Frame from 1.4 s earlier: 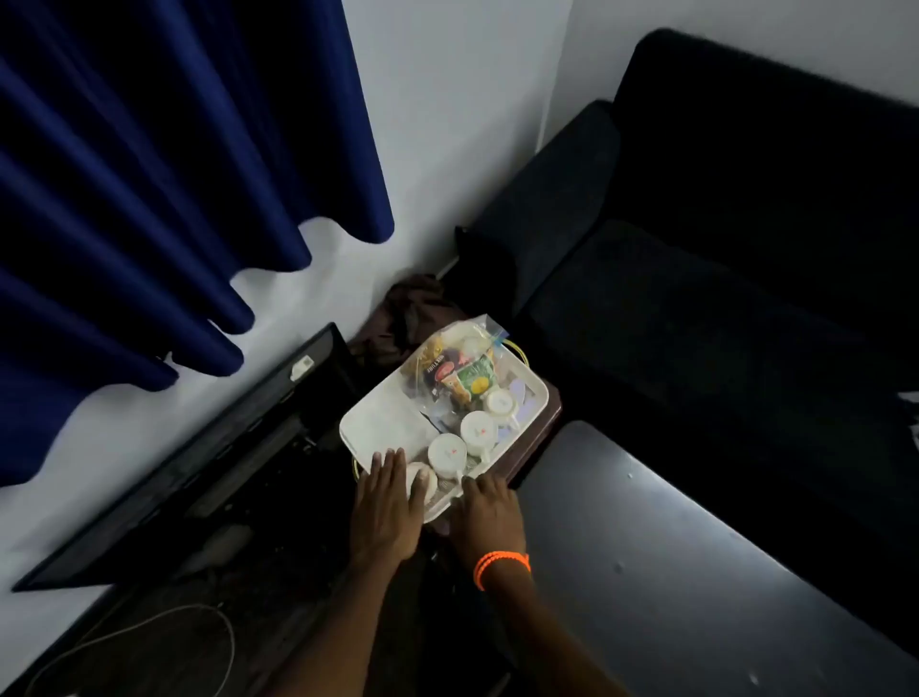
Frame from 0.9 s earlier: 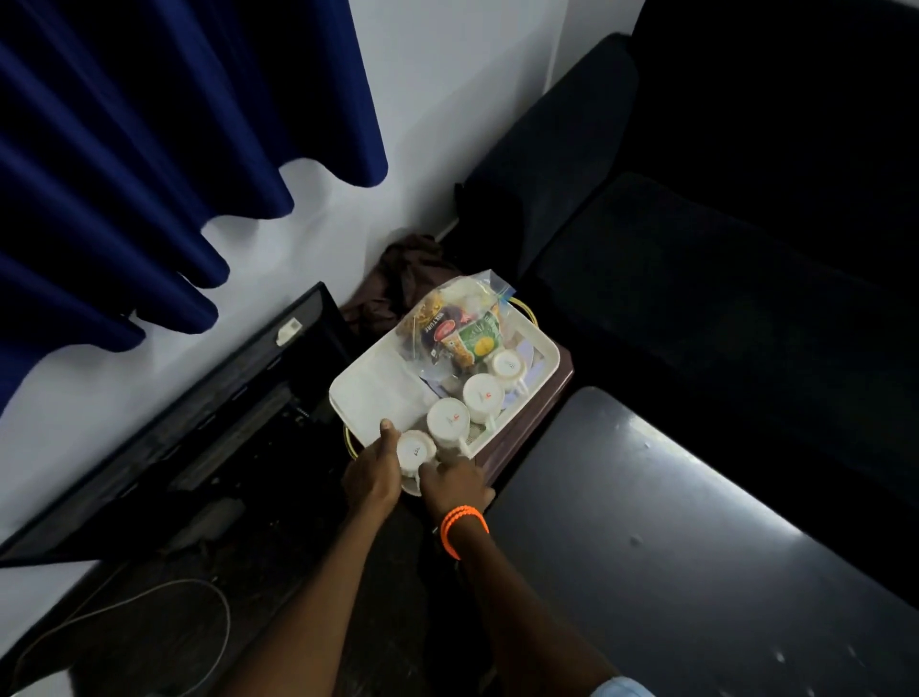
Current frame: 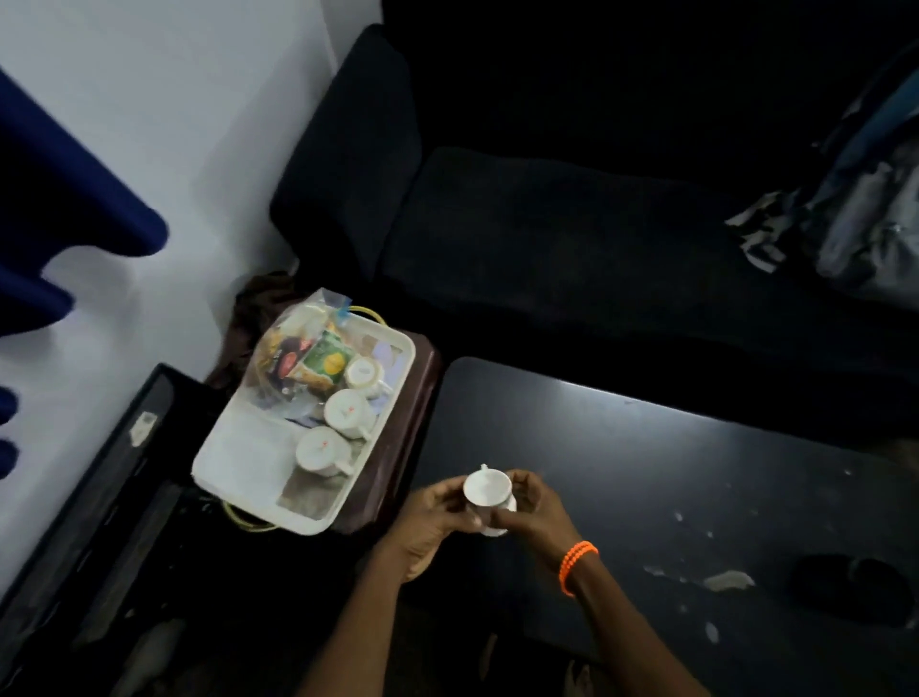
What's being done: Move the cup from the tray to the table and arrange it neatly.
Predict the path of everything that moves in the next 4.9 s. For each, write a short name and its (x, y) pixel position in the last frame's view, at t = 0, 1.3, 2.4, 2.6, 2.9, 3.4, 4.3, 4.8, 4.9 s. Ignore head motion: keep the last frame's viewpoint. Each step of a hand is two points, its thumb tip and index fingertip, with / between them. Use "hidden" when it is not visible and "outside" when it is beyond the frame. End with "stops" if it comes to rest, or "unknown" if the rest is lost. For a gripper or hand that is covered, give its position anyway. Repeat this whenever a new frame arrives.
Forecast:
white patterned cup: (488, 496) (688, 537) stops
white mug: (323, 451) (323, 451) (329, 452) (385, 464) (499, 467) (628, 533) (644, 532) stops
left hand: (480, 532)/(481, 486) (579, 512)/(591, 487) (306, 452)/(304, 447) (383, 473)/(363, 442) (496, 501)/(489, 441) (597, 550)/(618, 507) (336, 422)/(315, 425) (323, 383)/(329, 409) (338, 387)/(335, 410)
right hand: (482, 521)/(499, 488) (624, 549)/(646, 569) (354, 441)/(350, 456) (391, 452)/(400, 452) (494, 500)/(514, 462) (610, 560)/(642, 532) (428, 474)/(433, 470) (364, 426)/(360, 409) (379, 429)/(371, 414)

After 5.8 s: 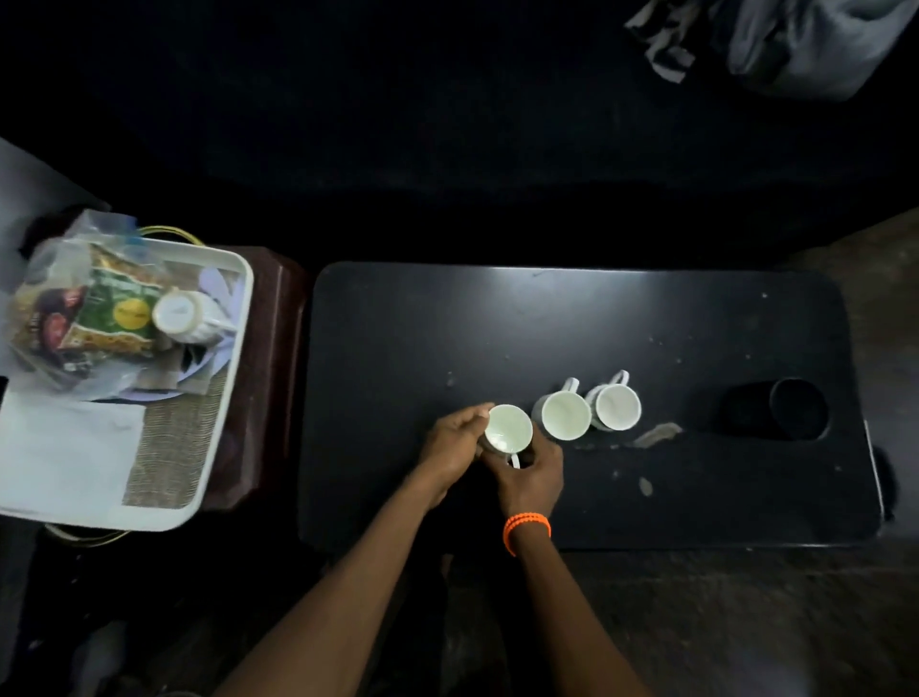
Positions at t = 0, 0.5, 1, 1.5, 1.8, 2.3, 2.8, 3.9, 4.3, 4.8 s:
white mug: (507, 430) (524, 429) stops
small white patterned cup: (189, 316) (189, 316) (189, 316) (184, 333) (217, 323) (457, 359) (655, 461) (702, 503) stops
left hand: (485, 416)/(495, 406) (472, 393)/(471, 384) (191, 349)/(185, 344) (171, 302)/(165, 329) (195, 319)/(222, 309) (429, 368)/(437, 344) (624, 489)/(646, 447) (630, 541)/(644, 497) (500, 496)/(520, 481) (496, 461)/(509, 407)
right hand: (475, 447)/(514, 419) (498, 450)/(529, 462) (278, 382)/(288, 384) (211, 344)/(196, 317) (228, 340)/(256, 317) (447, 419)/(474, 350) (623, 488)/(656, 453) (647, 531)/(684, 495) (594, 548)/(614, 563) (539, 474)/(546, 430)

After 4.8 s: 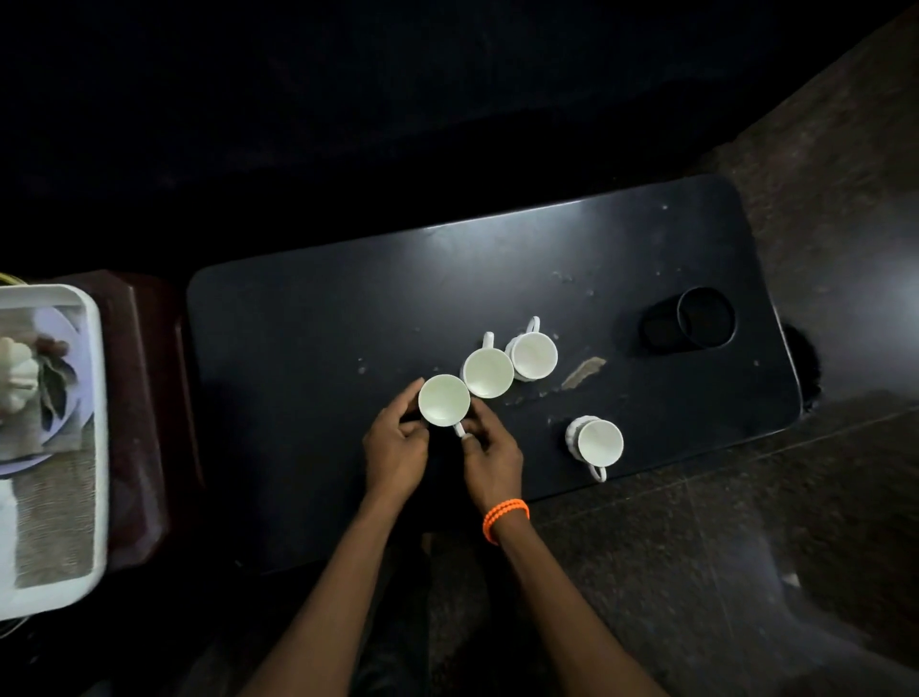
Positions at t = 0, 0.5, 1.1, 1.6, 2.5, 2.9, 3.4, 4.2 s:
white patterned cup: (533, 355) (533, 355) (533, 355) (533, 355) (542, 336) stops
white mug: (488, 372) (488, 372) (488, 372) (492, 372) (498, 372) (487, 372) (457, 369) (451, 365)
white mug: (444, 401) (466, 449) (486, 469) stops
left hand: (419, 441)/(423, 382) (441, 490)/(448, 429) (451, 500)/(468, 449) (531, 372)/(527, 326) (502, 349)/(492, 301) (465, 374)/(462, 364) (438, 376)/(433, 360) (514, 474)/(457, 437)
right hand: (466, 442)/(466, 397) (486, 494)/(488, 449) (522, 507)/(513, 467) (528, 374)/(558, 335) (541, 366)/(577, 332) (531, 393)/(523, 379) (491, 388)/(473, 364) (565, 437)/(613, 409)

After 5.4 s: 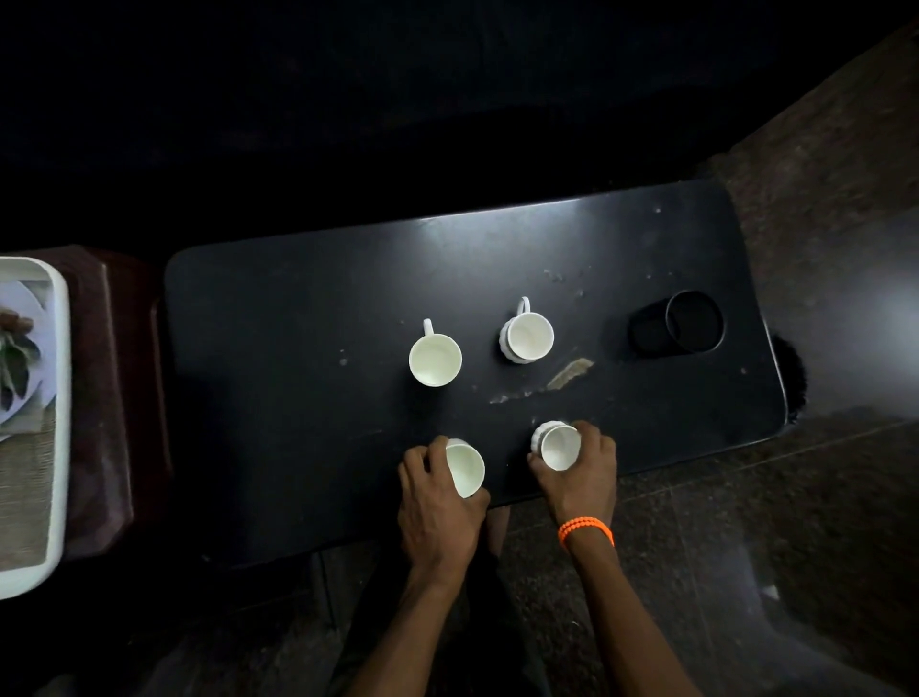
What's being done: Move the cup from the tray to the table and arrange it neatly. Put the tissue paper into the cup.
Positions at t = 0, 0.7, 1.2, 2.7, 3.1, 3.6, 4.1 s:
white tissue paper: hidden hidden hidden outside outside outside (261, 333)
left hand: (485, 498)/(449, 445) (462, 376)/(425, 341) (468, 369)/(422, 322) outside outside outside (254, 345)/(254, 341)
right hand: (526, 460)/(568, 429) (505, 342)/(534, 330) (504, 361)/(539, 334) outside outside outside (298, 351)/(304, 327)

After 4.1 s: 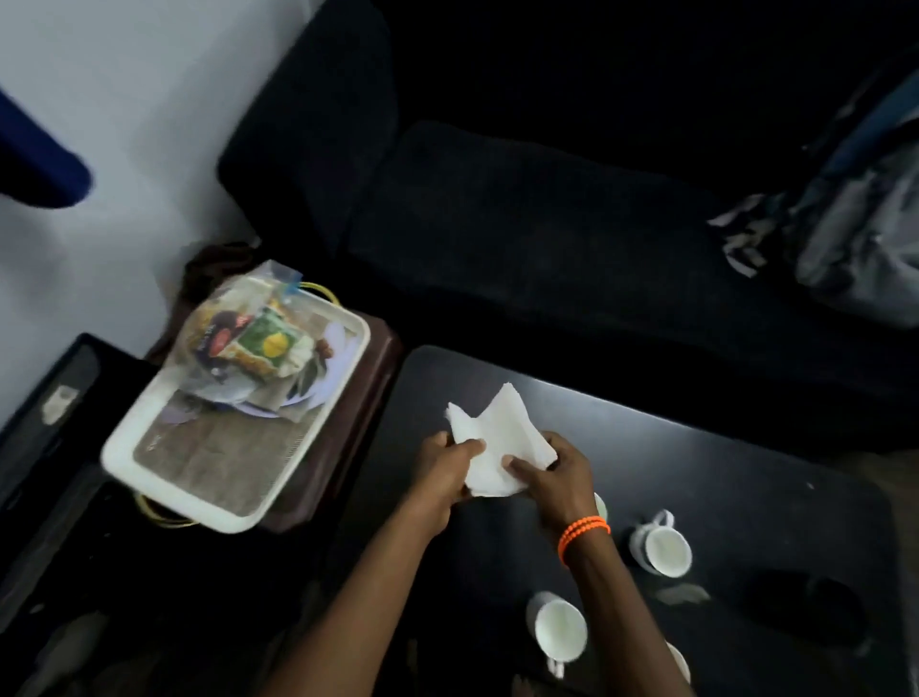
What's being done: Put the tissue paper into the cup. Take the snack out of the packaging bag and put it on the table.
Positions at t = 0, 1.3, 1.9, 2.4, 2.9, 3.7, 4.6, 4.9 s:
white tissue paper: (498, 443) (892, 630) (871, 619) (863, 641) (847, 681) (821, 667) hidden hidden
black tumbler cup: (816, 611) (816, 611) (816, 611) (825, 644) (810, 680) (806, 663) hidden hidden
left hand: (480, 444)/(476, 440) (869, 603)/(831, 594) (803, 571)/(788, 578) (832, 591)/(814, 603) (792, 622)/(806, 650) (718, 537)/(723, 545) (211, 372)/(210, 381) (176, 345)/(198, 370)
right hand: (507, 464)/(518, 449) (898, 641)/(888, 621) outside/(913, 641) outside/(844, 639) (901, 692)/(828, 669) (873, 569)/(852, 560) (282, 318)/(285, 337) (282, 272)/(281, 300)

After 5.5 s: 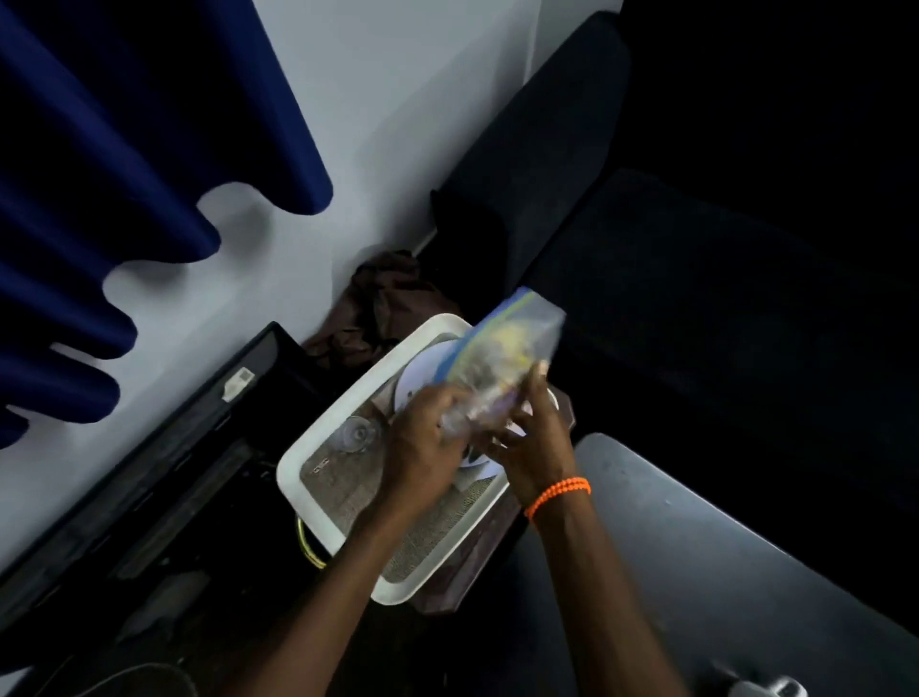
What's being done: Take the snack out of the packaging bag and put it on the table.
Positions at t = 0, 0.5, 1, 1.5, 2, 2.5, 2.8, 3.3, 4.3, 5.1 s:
clear zip bag: (495, 362) (624, 509) (665, 564) (652, 570) (660, 578) (679, 596) (657, 590) (638, 585) (638, 636) (638, 653)
yellow snack packet: (503, 352) (622, 487) (631, 525) (614, 511) (636, 525) (604, 523) (586, 511) (775, 591) (730, 582) (730, 582)
small pale snack packet: hidden hidden hidden hidden hidden hidden hidden (647, 588) hidden (667, 567)
left hand: (474, 420)/(478, 401) (552, 471)/(553, 455) (699, 592)/(694, 581) (665, 544)/(671, 555) (624, 498)/(614, 526) (615, 510)/(567, 542) (583, 509)/(550, 542) (564, 500)/(537, 534) (589, 520)/(570, 552) (577, 536)/(549, 565)
right hand: (523, 362)/(498, 376) (622, 537)/(609, 508) (699, 546)/(694, 522) (682, 547)/(667, 544) (712, 535)/(692, 554) (611, 542)/(607, 517) (583, 517)/(595, 507) (785, 592)/(804, 591) (596, 602)/(604, 595) (656, 594)/(689, 558)

